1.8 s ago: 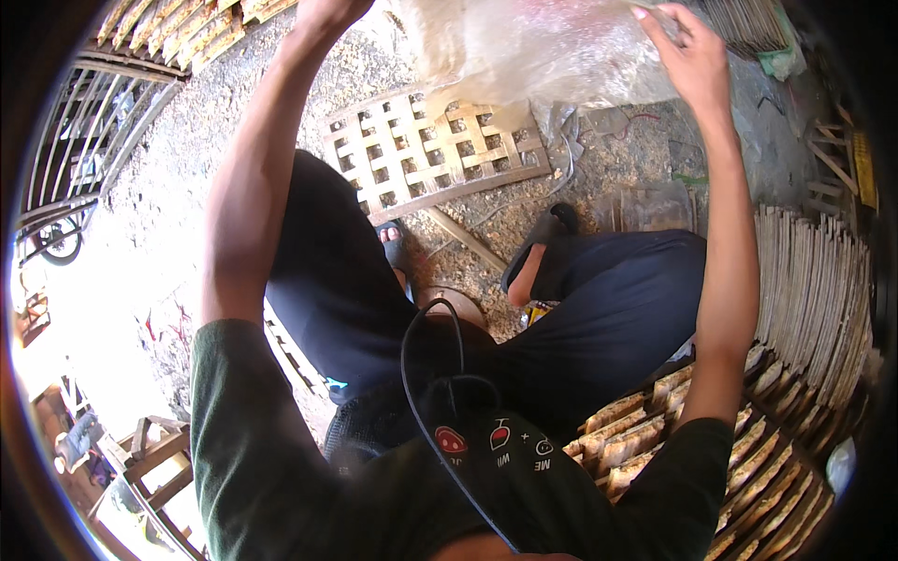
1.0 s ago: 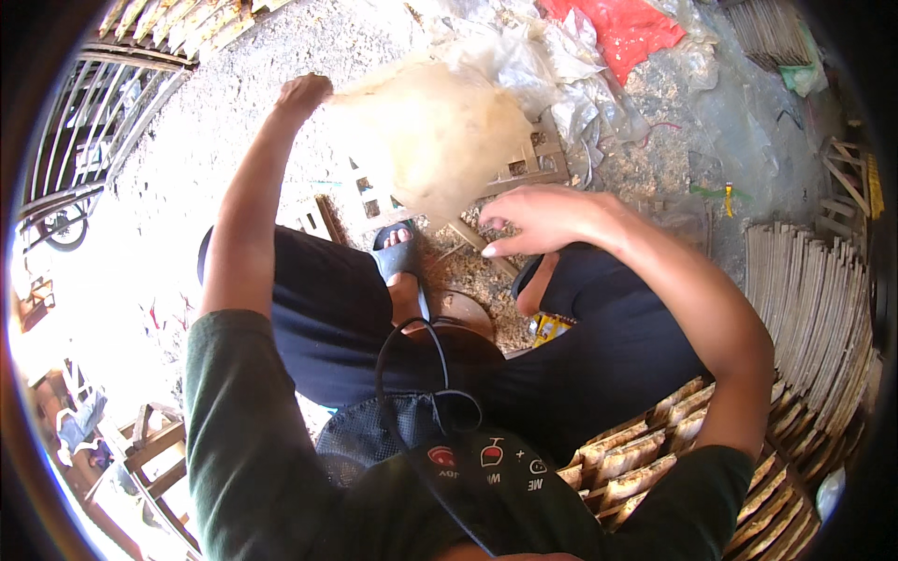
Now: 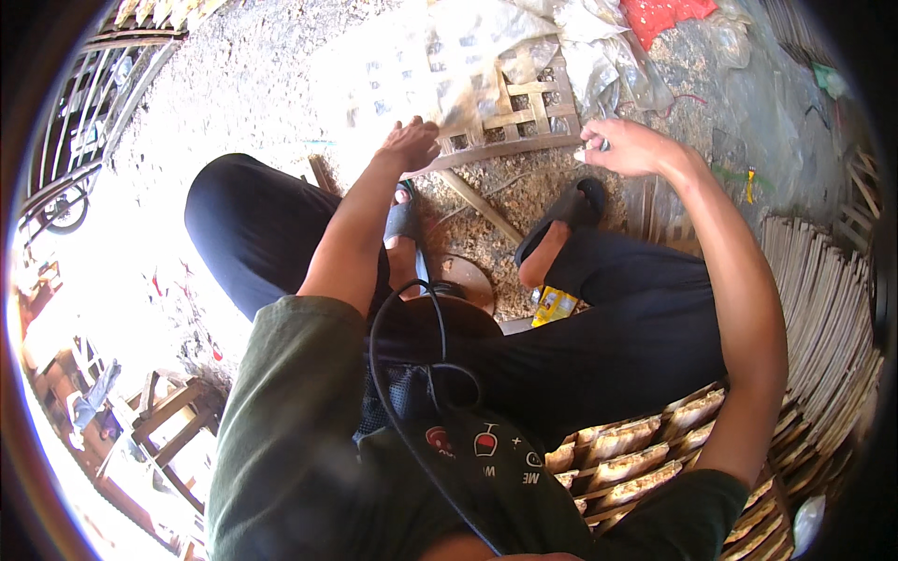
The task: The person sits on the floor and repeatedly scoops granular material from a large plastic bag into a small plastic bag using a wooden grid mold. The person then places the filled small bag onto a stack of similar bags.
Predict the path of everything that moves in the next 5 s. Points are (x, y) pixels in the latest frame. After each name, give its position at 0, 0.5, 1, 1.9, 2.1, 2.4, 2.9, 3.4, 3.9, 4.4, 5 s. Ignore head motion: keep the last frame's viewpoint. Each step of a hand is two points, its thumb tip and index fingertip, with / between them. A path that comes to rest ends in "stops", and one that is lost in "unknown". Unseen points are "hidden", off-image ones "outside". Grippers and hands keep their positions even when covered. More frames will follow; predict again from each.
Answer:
large stained translucent plastic sheet: (428, 81) (443, 82) (458, 83) (458, 95) (464, 95) (460, 100) (470, 100) (457, 100) stops
left hand: (435, 149)/(440, 134) (537, 132)/(541, 115) (527, 126)/(528, 116) (549, 161)/(557, 146) (546, 117)/(552, 101) (488, 41)/(475, 24) (496, 10)/outside (470, 127)/(468, 102) (493, 135)/(477, 110) (476, 132)/(460, 109) (521, 29)/(514, 26)
right hand: (585, 157)/(587, 138) (597, 139)/(599, 122) (608, 141)/(611, 123) (609, 135)/(609, 116) (606, 136)/(607, 118) (601, 136)/(605, 120) (602, 135)/(607, 118) (592, 137)/(596, 122) (553, 41)/(576, 43) (564, 45)/(582, 48) (554, 133)/(569, 132)

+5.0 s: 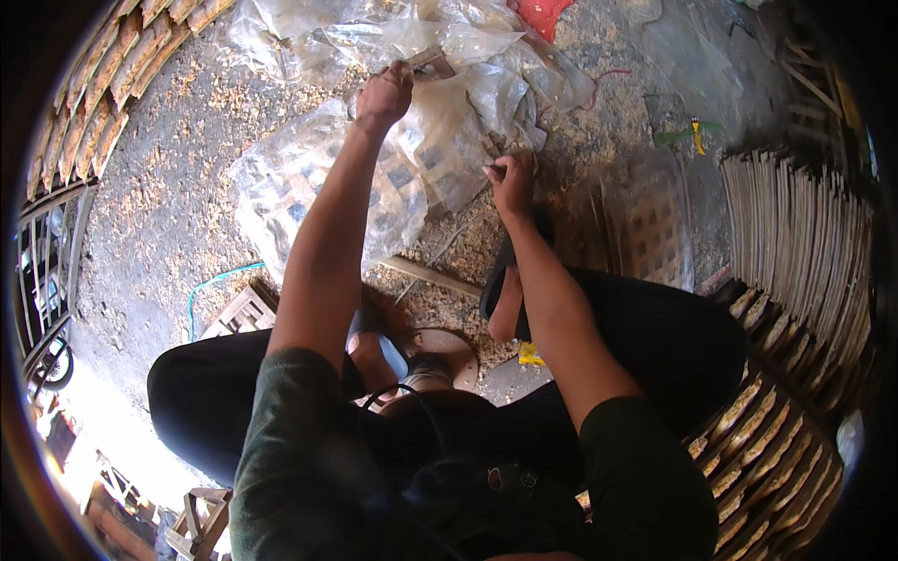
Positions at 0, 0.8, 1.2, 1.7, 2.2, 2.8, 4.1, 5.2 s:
large stained translucent plastic sheet: (368, 175) (380, 176) (378, 180) (461, 135) (782, 229) (680, 276) (668, 266) (646, 246)
woven bamboo lattice tray: (376, 175) (391, 174) (383, 187) (458, 147) (779, 195) (681, 266) (669, 260) (657, 254)
left hand: (414, 73)/(406, 70) (346, 125)/(350, 102) (313, 290)/(319, 220) (249, 297)/(252, 247) (219, 227)/(237, 187) (177, 208)/(193, 192) (171, 233)/(183, 215) (139, 285)/(151, 275)
right hand: (485, 169)/(499, 162) (477, 163)/(504, 157) (493, 172)/(490, 168) (648, 157)/(636, 134) (797, 275)/(793, 260) (672, 348)/(673, 337) (616, 286)/(630, 278) (678, 308)/(665, 318)

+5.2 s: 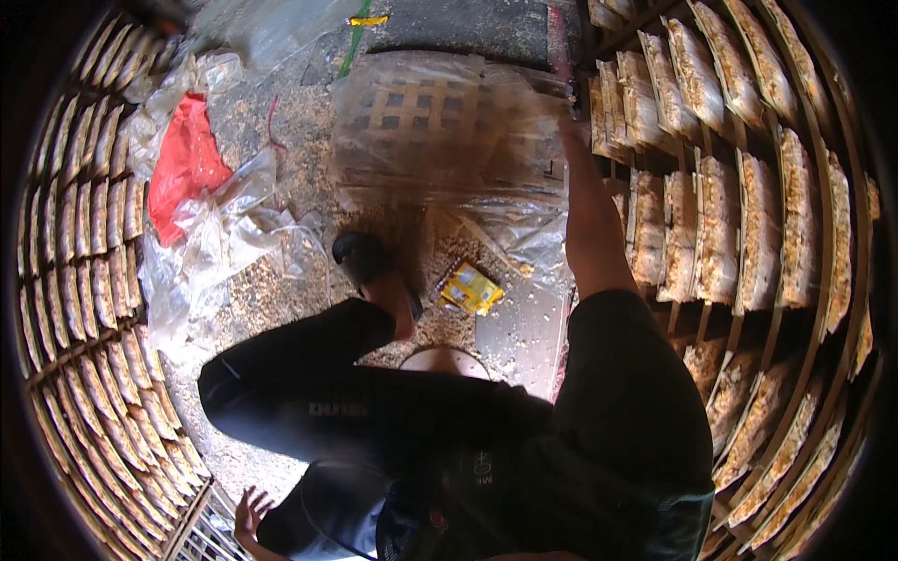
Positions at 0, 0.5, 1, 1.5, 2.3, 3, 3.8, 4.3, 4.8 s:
large stained translucent plastic sheet: (452, 123) (458, 124) (463, 120) (465, 124) (286, 230) stops
clear crumb-speckled plastic sheet: hidden hidden hidden hidden hidden hidden (182, 331) (136, 365) (189, 354)
left hand: (241, 488)/(252, 481) (232, 487)/(245, 482) (229, 475)/(241, 471) (230, 473)/(240, 466) (208, 405)/(213, 395) (226, 387)/(231, 378) (243, 424)/(244, 411) (161, 375)/(128, 384) (193, 357)/(172, 344)
right hand: (560, 100)/(577, 117) (566, 96)/(570, 84) (557, 123)/(571, 112) (548, 184)/(549, 175) (365, 100)/(386, 95) (282, 282)/(283, 265) (193, 336)/(189, 318) (114, 344)/(103, 331) (152, 338)/(131, 320)

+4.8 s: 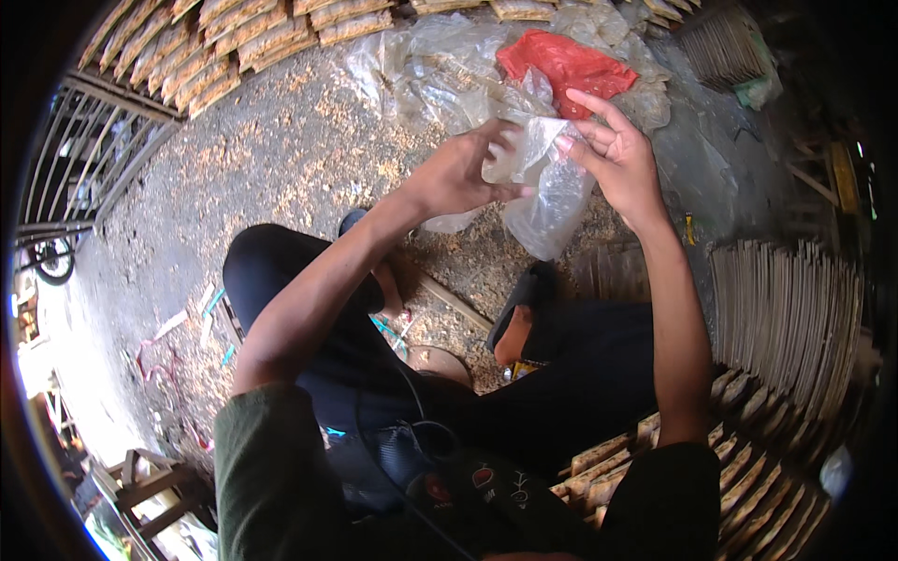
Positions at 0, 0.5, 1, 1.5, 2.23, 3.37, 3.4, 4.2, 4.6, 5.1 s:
clear crumb-speckled plastic sheet: (530, 182) (542, 180) (529, 161) (474, 171) (482, 146) (458, 158) (459, 159) (451, 150) (476, 135) (551, 113)
left hand: (526, 187)/(514, 137) (496, 156)/(493, 135) (469, 111)/(470, 104) (501, 120)/(494, 125) (480, 118)/(487, 98) (469, 111)/(481, 85) (470, 112)/(481, 85) (419, 82)/(423, 62) (409, 60)/(389, 14) (518, 168)/(492, 161)
right hand: (567, 139)/(572, 95) (624, 143)/(622, 127) (629, 140)/(627, 127) (522, 175)/(527, 119) (539, 146)/(529, 123) (510, 172)/(515, 148) (506, 171)/(512, 148) (549, 137)/(539, 131) (576, 110)/(567, 89) (644, 107)/(635, 97)

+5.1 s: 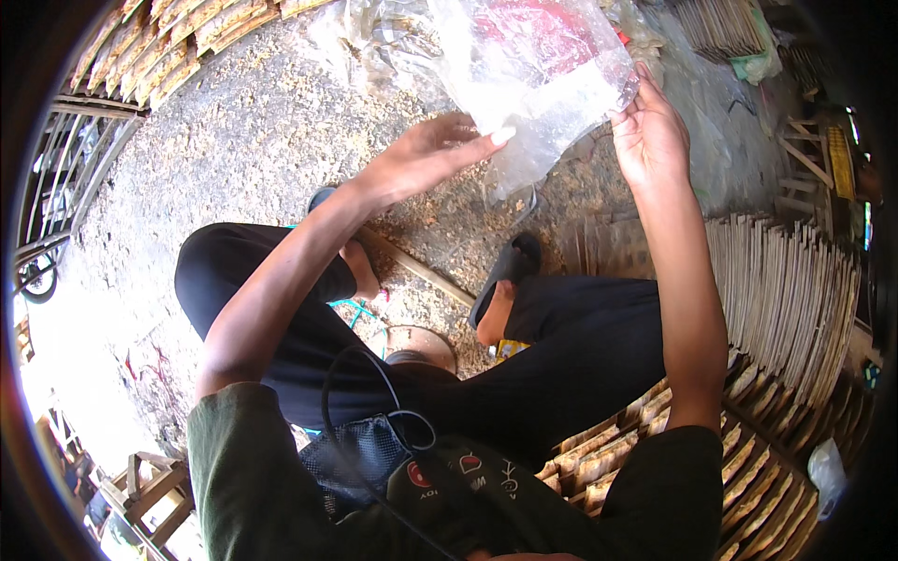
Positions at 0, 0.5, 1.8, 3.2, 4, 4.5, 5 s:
clear crumb-speckled plastic sheet: (533, 77) (533, 91) (481, 83) (535, 116) (475, 117) (490, 111) (480, 118)
left hand: (494, 142)/(465, 133) (431, 57)/(431, 64) (412, 54)/(390, 7) (436, 67)/(486, 79) (434, 81)/(466, 79) (421, 62)/(465, 63) (443, 78)/(473, 76)
right hand: (643, 74)/(632, 62) (670, 65)/(668, 56) (591, 91)/(597, 53) (650, 71)/(646, 60) (493, 172)/(528, 118) (511, 169)/(551, 100) (495, 198)/(505, 97)

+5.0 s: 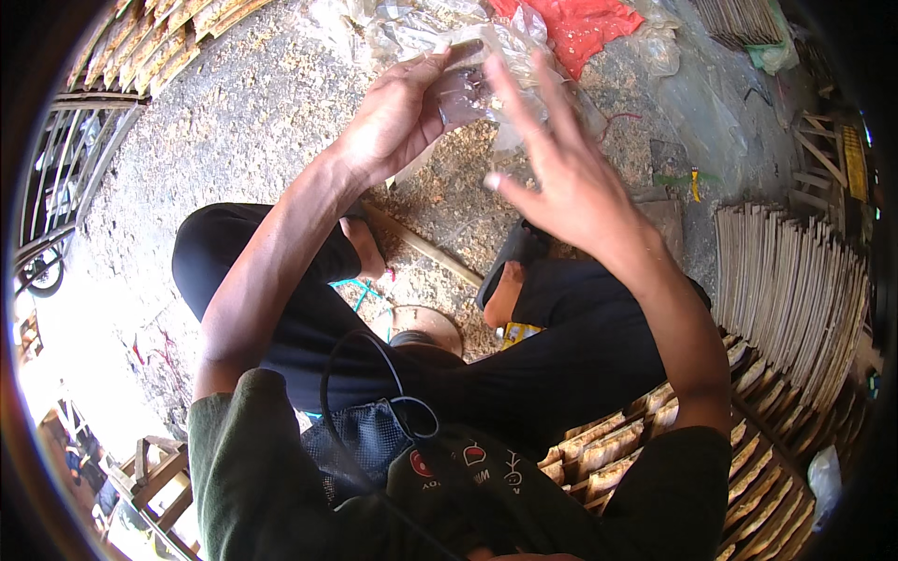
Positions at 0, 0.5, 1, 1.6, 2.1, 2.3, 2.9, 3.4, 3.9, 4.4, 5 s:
clear crumb-speckled plastic sheet: (484, 91) (492, 89) (490, 89) (481, 84) (459, 146) (457, 192) (451, 151) (521, 157) (505, 133) (560, 169) (471, 160)
left hand: (443, 49)/(476, 48) (444, 58)/(477, 55) (428, 51)/(469, 51) (418, 31)/(466, 32) (453, 158)/(486, 135) (439, 200)/(449, 194) (345, 151)/(349, 138) (434, 134)/(447, 116) (379, 130)/(394, 97) (509, 147)/(526, 133) (482, 117)/(500, 95)
right hand: (501, 176)/(510, 69) (507, 185)/(493, 115) (540, 187)/(541, 139) (521, 136)/(557, 53) (508, 188)/(501, 65) (501, 232)/(460, 134) (575, 131)/(575, 132) (560, 166)/(550, 140) (570, 127)/(565, 124) (569, 120)/(560, 103) (536, 130)/(528, 59)

